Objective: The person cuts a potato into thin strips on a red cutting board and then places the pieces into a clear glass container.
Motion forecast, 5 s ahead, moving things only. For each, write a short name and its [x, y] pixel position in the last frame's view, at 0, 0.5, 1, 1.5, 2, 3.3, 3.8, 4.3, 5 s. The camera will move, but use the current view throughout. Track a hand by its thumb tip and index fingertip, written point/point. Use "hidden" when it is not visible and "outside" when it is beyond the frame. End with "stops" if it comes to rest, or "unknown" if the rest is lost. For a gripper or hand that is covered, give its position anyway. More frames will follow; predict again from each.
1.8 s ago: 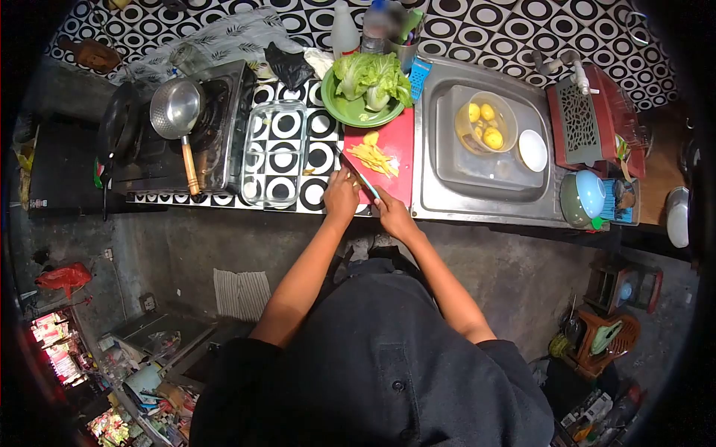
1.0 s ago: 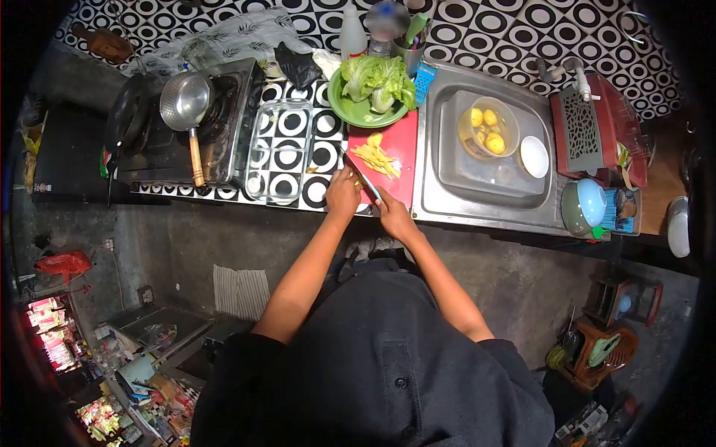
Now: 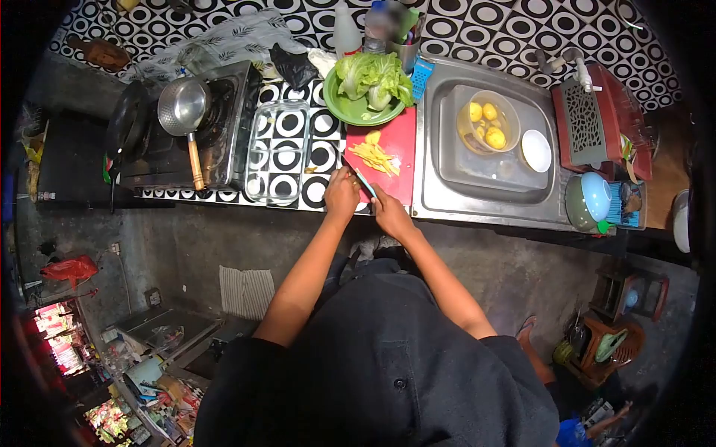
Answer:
kitchen knife with light blue handle: [361, 179] [354, 176] [350, 167] [371, 163] [377, 181] [371, 191] stops
left hand: [356, 186]/[356, 180] [355, 188]/[355, 179] [338, 184]/[337, 171] [370, 172]/[374, 161] [356, 189]/[348, 170] [359, 188]/[353, 174] stops
right hand: [374, 200]/[373, 184] [371, 202]/[371, 183] [379, 191]/[373, 173] [401, 184]/[392, 167] [403, 201]/[396, 184] [394, 214]/[391, 195] stops

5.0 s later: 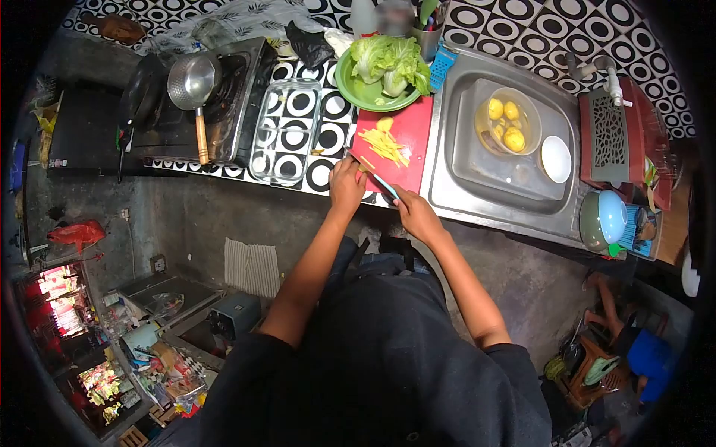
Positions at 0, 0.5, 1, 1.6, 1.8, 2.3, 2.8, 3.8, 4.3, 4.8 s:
kitchen knife with light blue handle: [375, 177] [374, 177] [373, 176] [375, 177] [376, 177] [375, 174] [370, 170] [362, 164] stops
right hand: [397, 202]/[393, 183] [394, 204]/[391, 184] [396, 202]/[392, 184] [397, 201]/[393, 183] [397, 201]/[394, 184] [395, 200]/[392, 182] [391, 197]/[389, 179] [385, 190]/[381, 170] stops

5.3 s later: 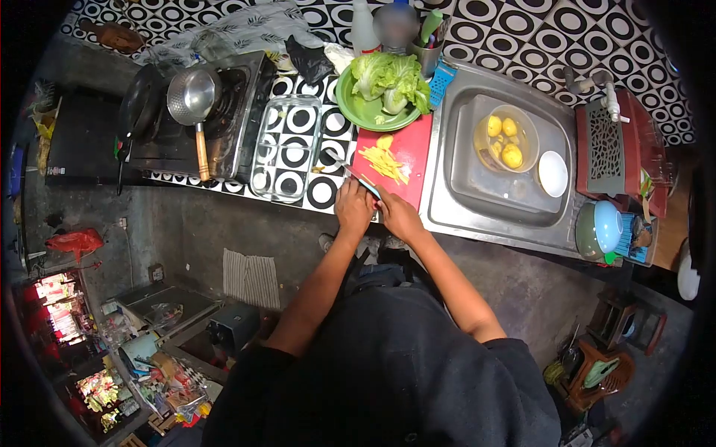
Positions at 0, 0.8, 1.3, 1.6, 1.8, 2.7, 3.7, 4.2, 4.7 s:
kitchen knife with light blue handle: [359, 179] [360, 180] [371, 191] [366, 186] [371, 188] [388, 179] [383, 194] [376, 199] [375, 200]
left hand: [369, 193]/[364, 186] [367, 194]/[364, 187] [368, 194]/[365, 185] [354, 199]/[351, 186] [358, 201]/[366, 188] [356, 172]/[365, 155] [369, 192]/[357, 175] [366, 193]/[358, 181] [363, 192]/[357, 182]
right hand: [380, 204]/[378, 184] [379, 202]/[377, 184] [393, 215]/[392, 195] [395, 212]/[391, 191] [400, 211]/[389, 192] [416, 199]/[404, 183] [401, 216]/[398, 199] [398, 224]/[393, 205] [397, 225]/[392, 206]

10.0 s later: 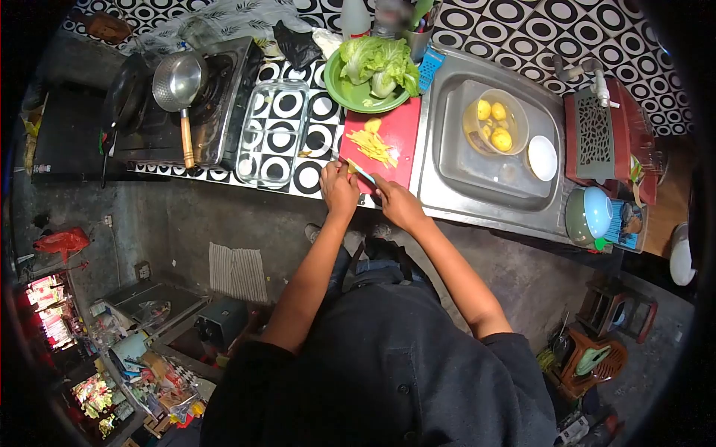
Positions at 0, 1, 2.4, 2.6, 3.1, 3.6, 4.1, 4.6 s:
kitchen knife with light blue handle: [360, 170] [358, 168] [352, 169] [351, 168] [350, 166] [347, 165] [337, 157] [339, 150]
right hand: [379, 192]/[375, 174] [378, 191]/[374, 173] [372, 190]/[369, 171] [371, 189]/[368, 171] [370, 187]/[367, 168] [368, 186]/[363, 166] [360, 178]/[356, 159] [358, 171]/[355, 154]

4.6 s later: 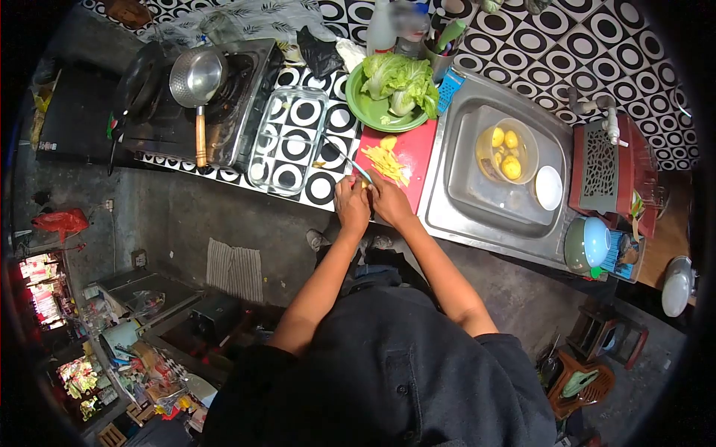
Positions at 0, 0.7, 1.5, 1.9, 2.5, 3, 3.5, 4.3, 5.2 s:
kitchen knife with light blue handle: [354, 164] [382, 170] [385, 196] [388, 196] [379, 192] [370, 195] [370, 192] [373, 197] [374, 197]
right hand: [371, 188]/[369, 170] [391, 190]/[388, 170] [407, 224]/[404, 207] [408, 224]/[407, 206] [393, 229]/[395, 207] [378, 234]/[381, 210] [383, 229]/[387, 206] stops

